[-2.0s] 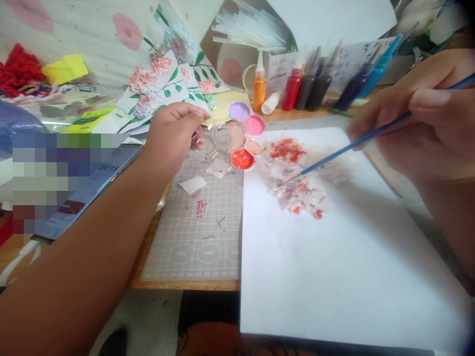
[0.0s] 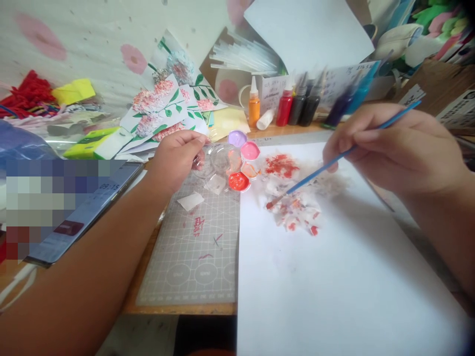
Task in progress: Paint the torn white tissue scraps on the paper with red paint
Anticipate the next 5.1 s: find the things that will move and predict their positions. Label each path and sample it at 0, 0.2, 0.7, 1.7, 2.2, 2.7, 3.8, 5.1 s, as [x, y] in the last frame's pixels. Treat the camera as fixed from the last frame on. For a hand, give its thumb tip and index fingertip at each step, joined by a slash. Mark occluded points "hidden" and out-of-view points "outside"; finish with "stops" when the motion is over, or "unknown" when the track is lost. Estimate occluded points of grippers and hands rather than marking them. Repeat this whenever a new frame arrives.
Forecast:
blue paintbrush: [344, 154] [334, 159] [329, 152] [316, 164] [338, 133] [321, 150] [320, 150] [326, 147]
right hand: [345, 141]/[344, 148] [335, 143]/[333, 150] [334, 131]/[337, 139] [320, 143]/[327, 148] [347, 111]/[351, 118] [333, 127]/[335, 135] [327, 131]/[329, 140] [331, 129]/[336, 133]

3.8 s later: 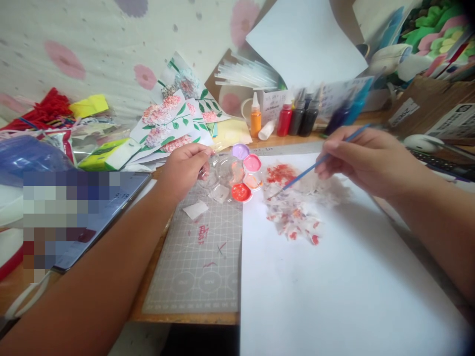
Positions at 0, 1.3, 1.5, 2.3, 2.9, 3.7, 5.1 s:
blue paintbrush: [319, 162] [325, 158] [328, 154] [339, 146] [327, 154] [326, 154] [314, 167]
right hand: [325, 145]/[327, 152] [329, 143]/[334, 146] [335, 136]/[339, 140] [349, 126]/[354, 131] [331, 136]/[338, 138] [329, 138]/[336, 140] [324, 164]/[316, 166]

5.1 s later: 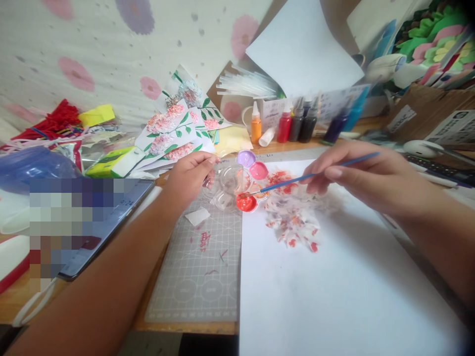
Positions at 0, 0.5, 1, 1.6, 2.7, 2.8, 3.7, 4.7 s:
blue paintbrush: [313, 175] [307, 184] [329, 157] [335, 154] [331, 156] [322, 164] [336, 155] [330, 162]
clear flower-shaped paint palette: [237, 182] [238, 184] [236, 181] [230, 176] stops
left hand: [215, 159]/[220, 165] [216, 161]/[221, 165] [213, 160]/[218, 164] [207, 157]/[211, 161] stops
right hand: [322, 172]/[315, 174] [314, 180]/[307, 186] [346, 144]/[343, 152] [341, 129]/[345, 142] [337, 131]/[340, 147] [329, 139]/[331, 153] [354, 130]/[343, 148] [340, 137]/[335, 156]

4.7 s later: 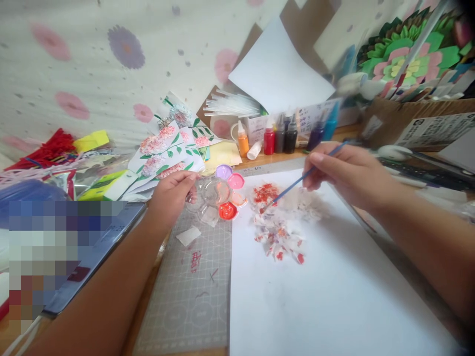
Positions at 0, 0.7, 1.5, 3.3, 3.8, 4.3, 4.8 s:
blue paintbrush: [305, 176] [289, 189] [307, 177] [336, 179] [328, 182] [338, 174] [296, 191]
clear flower-shaped paint palette: [217, 195] [226, 198] [227, 198] [218, 195] [218, 195] [218, 195] [228, 199]
right hand: [309, 155]/[310, 169] [304, 178]/[299, 186] [319, 158]/[323, 166] [326, 145]/[341, 160] [329, 146]/[338, 159] [336, 137]/[346, 153] [311, 178]/[303, 189]

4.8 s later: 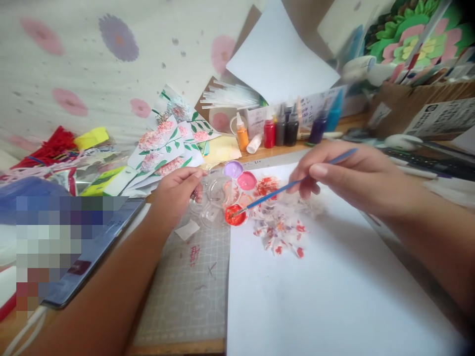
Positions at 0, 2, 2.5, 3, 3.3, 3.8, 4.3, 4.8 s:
blue paintbrush: [293, 184] [329, 166] [327, 165] [336, 158] [333, 162] [321, 164] [333, 154] [316, 164]
right hand: [309, 170]/[301, 182] [325, 134]/[337, 147] [326, 132]/[339, 148] [331, 129]/[342, 145] [331, 130]/[339, 145] [321, 135]/[332, 149] [330, 128]/[335, 144] [320, 138]/[328, 153]

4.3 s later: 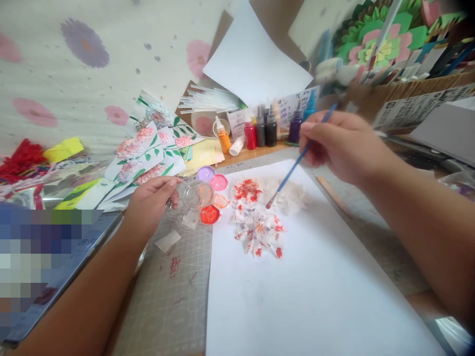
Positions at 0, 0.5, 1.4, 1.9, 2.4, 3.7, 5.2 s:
blue paintbrush: [302, 155] [288, 165] [289, 161] [300, 155] [304, 149] [259, 194] [272, 183]
clear flower-shaped paint palette: [201, 197] [200, 197] [202, 196] [200, 194] hidden [208, 201] [212, 201]
right hand: [297, 131]/[302, 145] [289, 140]/[297, 154] [290, 134]/[297, 150] [297, 130]/[302, 147] [304, 126]/[303, 143] [263, 183]/[264, 188] [281, 172]/[276, 179]

